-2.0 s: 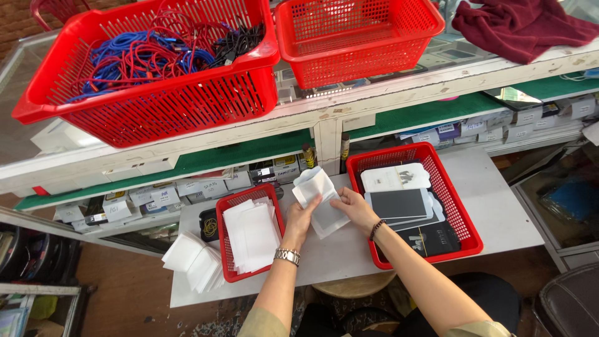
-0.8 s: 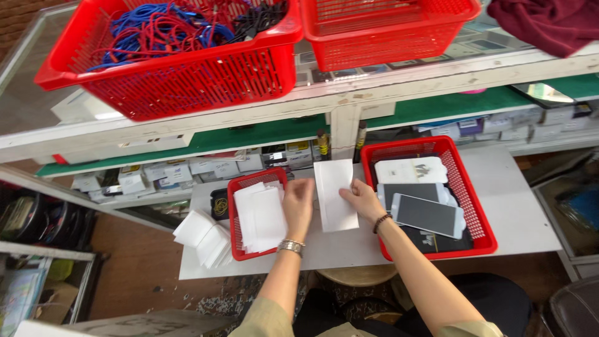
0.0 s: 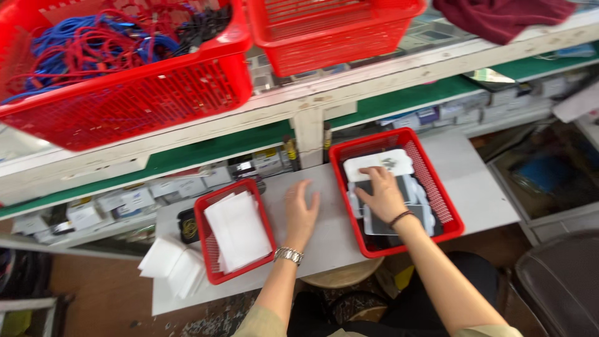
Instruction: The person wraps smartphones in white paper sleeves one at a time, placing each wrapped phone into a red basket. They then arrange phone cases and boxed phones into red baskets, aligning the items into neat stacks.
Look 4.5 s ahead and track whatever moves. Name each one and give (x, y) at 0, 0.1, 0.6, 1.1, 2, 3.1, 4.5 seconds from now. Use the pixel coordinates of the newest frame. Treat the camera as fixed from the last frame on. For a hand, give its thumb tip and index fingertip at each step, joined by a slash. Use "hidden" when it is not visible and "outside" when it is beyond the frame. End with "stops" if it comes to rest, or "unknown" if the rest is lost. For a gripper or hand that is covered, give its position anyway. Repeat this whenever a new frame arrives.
white-framed screen protector: (398, 220) (398, 220) (405, 212) (395, 198) (395, 199) (399, 195) hidden
stack of white-framed screen protectors: (386, 194) (386, 194) (386, 194) (386, 197) (387, 200) (389, 196) (375, 173)
left hand: (318, 193)/(310, 181) (362, 205)/(352, 181) (369, 226)/(369, 189) (372, 224)/(362, 187) (371, 224)/(363, 189) (384, 219)/(366, 183) (385, 192)/(358, 169)
right hand: (357, 191)/(362, 171) (388, 195)/(401, 176) (408, 205)/(412, 202) (395, 194)/(411, 186) (390, 201)/(406, 190) (391, 191)/(399, 180) (394, 163)/(390, 146)

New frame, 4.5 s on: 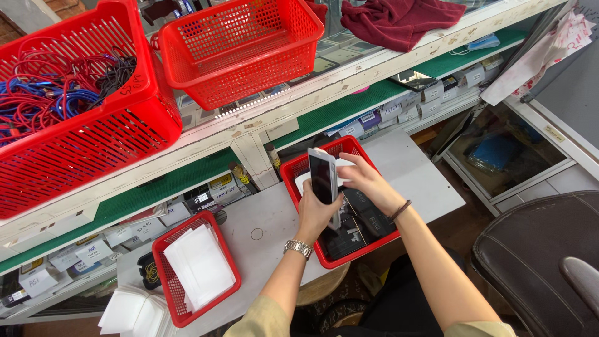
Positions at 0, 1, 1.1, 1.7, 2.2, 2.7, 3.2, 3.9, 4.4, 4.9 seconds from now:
stack of white-framed screen protectors: (324, 184) (333, 200) (331, 203) (331, 185) (316, 187) (284, 192) (247, 212) (223, 250) (232, 245) (259, 242)
yellow rubber band: (257, 234) (257, 234) (257, 234) (257, 234) (257, 234) (257, 234) (261, 235) (265, 235) (253, 215) (278, 219)
left hand: (344, 199)/(317, 181) (353, 199)/(319, 181) (358, 201)/(315, 185) (354, 183)/(321, 176) (303, 170)/(303, 174) (275, 186)/(275, 183) (252, 204)/(259, 203) (219, 249)/(245, 233) (219, 247)/(253, 218) (260, 242)/(276, 226)
right hand: (345, 170)/(341, 154) (340, 209)/(351, 190) (323, 222)/(352, 192) (329, 209)/(346, 186) (332, 196)/(330, 169) (300, 215)/(302, 175) (258, 234)/(258, 211) (269, 229)/(272, 226) (259, 206)/(264, 195) (287, 185)/(287, 193)

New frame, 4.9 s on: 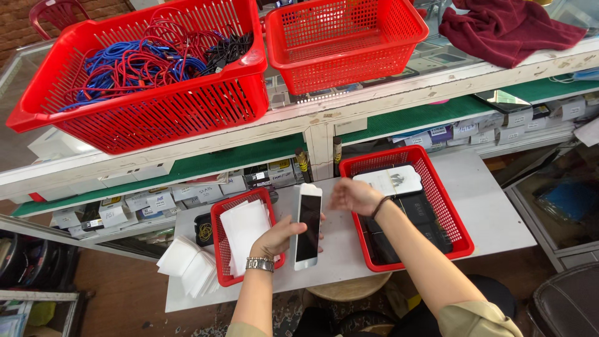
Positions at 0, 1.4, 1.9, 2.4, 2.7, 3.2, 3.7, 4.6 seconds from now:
stack of white-framed screen protectors: (307, 227) (393, 208) (395, 209) stops
stack of white paper sleeves: (246, 234) (246, 234) (246, 234) (249, 236) (257, 236) (276, 230) (276, 230) (270, 218)
yellow rubber band: (323, 212) (400, 207) (397, 209) (403, 210) stops
left hand: (306, 227)/(321, 218) (369, 214)/(355, 197) (375, 224)/(368, 197) (262, 211)/(248, 204) (256, 230)/(231, 233) (278, 227)/(267, 237) (285, 228)/(269, 240) (278, 237)/(265, 215)
right hand: (336, 182)/(335, 189) (410, 187)/(415, 194) (404, 179)/(413, 179) (304, 190)/(306, 192) (278, 239)/(287, 217) (289, 244)/(287, 220) (291, 252)/(287, 227) (281, 231)/(283, 207)

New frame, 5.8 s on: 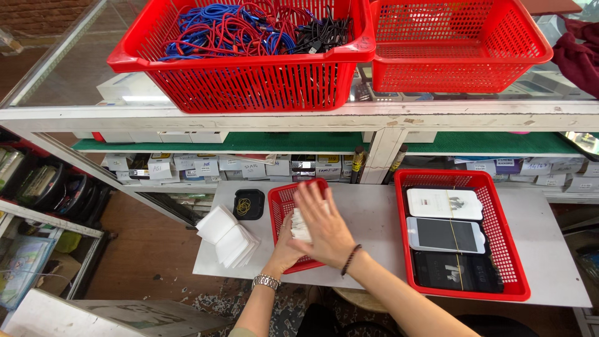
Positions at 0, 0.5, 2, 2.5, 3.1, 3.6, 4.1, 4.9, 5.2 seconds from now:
stack of white paper sleeves: (304, 225) (309, 223) (328, 213) (322, 213) (329, 202) (348, 210) (351, 206) (325, 207) (317, 217)
thin pale rubber band: hidden hidden hidden hidden (292, 194) hidden hidden (346, 194) (358, 184)
left hand: (320, 247)/(295, 208) (316, 244)/(299, 214) (251, 201)/(252, 201) (249, 207)/(251, 206) (290, 192)/(294, 186) (333, 204)/(331, 190) (315, 185)/(337, 196) (313, 202)/(323, 201) (309, 208)/(316, 201)
right hand: (290, 243)/(303, 192) (316, 212)/(321, 183) (329, 213)/(336, 204) (324, 211)/(329, 208) (340, 200)/(332, 204) (359, 207)/(350, 206) (352, 205)/(352, 195) (348, 194)/(345, 189) (383, 176)/(363, 185)

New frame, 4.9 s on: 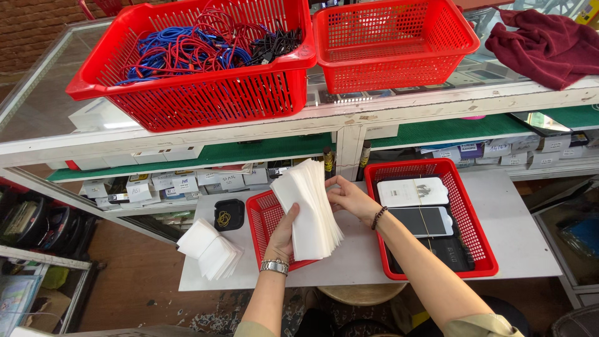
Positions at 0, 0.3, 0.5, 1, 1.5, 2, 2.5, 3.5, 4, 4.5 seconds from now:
stack of white paper sleeves: (307, 210) (299, 221) (307, 234) (302, 206) (322, 210) (320, 209) (304, 208) (238, 226) (239, 240) (237, 240)
thin pale rubber band: (325, 195) (334, 183) (339, 205) (325, 214) (320, 203) (320, 208) (305, 206) (239, 221) (244, 242) (237, 240)
small red plastic basket: (283, 230) (283, 230) (283, 230) (283, 230) (283, 230) (283, 230) (283, 230) (283, 230) (287, 229) (309, 203)
left hand: (295, 206)/(306, 204) (291, 212)/(299, 205) (309, 234)/(309, 216) (305, 202)/(275, 181) (321, 206)/(289, 187) (324, 216)/(318, 206) (294, 196)/(294, 211) (226, 257)/(205, 239) (245, 247)/(207, 234) (287, 207)/(282, 199)
right hand: (327, 195)/(325, 190) (357, 173)/(340, 184) (369, 166)/(335, 182) (333, 223)/(338, 227) (330, 201)/(330, 200) (333, 191)/(335, 197) (313, 201)/(317, 201) (255, 234)/(268, 217) (302, 232)/(315, 203) (347, 212)/(350, 202)

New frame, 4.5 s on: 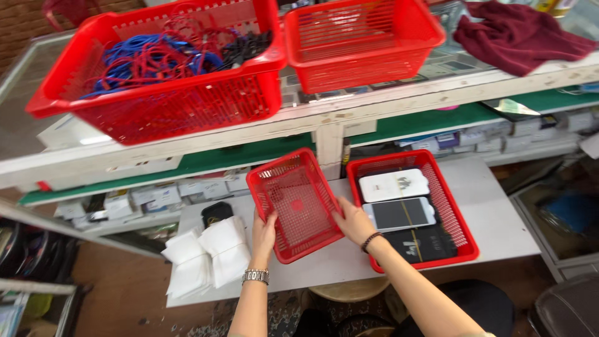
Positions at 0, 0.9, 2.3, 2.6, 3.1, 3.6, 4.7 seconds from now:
small red plastic basket: (296, 205) (467, 192) (473, 186) stops
medium orange-red mesh basket: (361, 42) (361, 42) (350, 187) (311, 252) (311, 231) stops
left hand: (274, 211)/(270, 203) (366, 206)/(354, 197) (279, 167)/(286, 157) (273, 231)/(279, 233) (297, 196)/(291, 184) (365, 189)/(348, 172) (348, 186)/(342, 179)
right hand: (335, 211)/(337, 200) (503, 202)/(504, 196) (401, 216)/(401, 181) (338, 222)/(345, 200) (412, 174)/(423, 165) (403, 181)/(415, 176) (404, 181)/(404, 177)

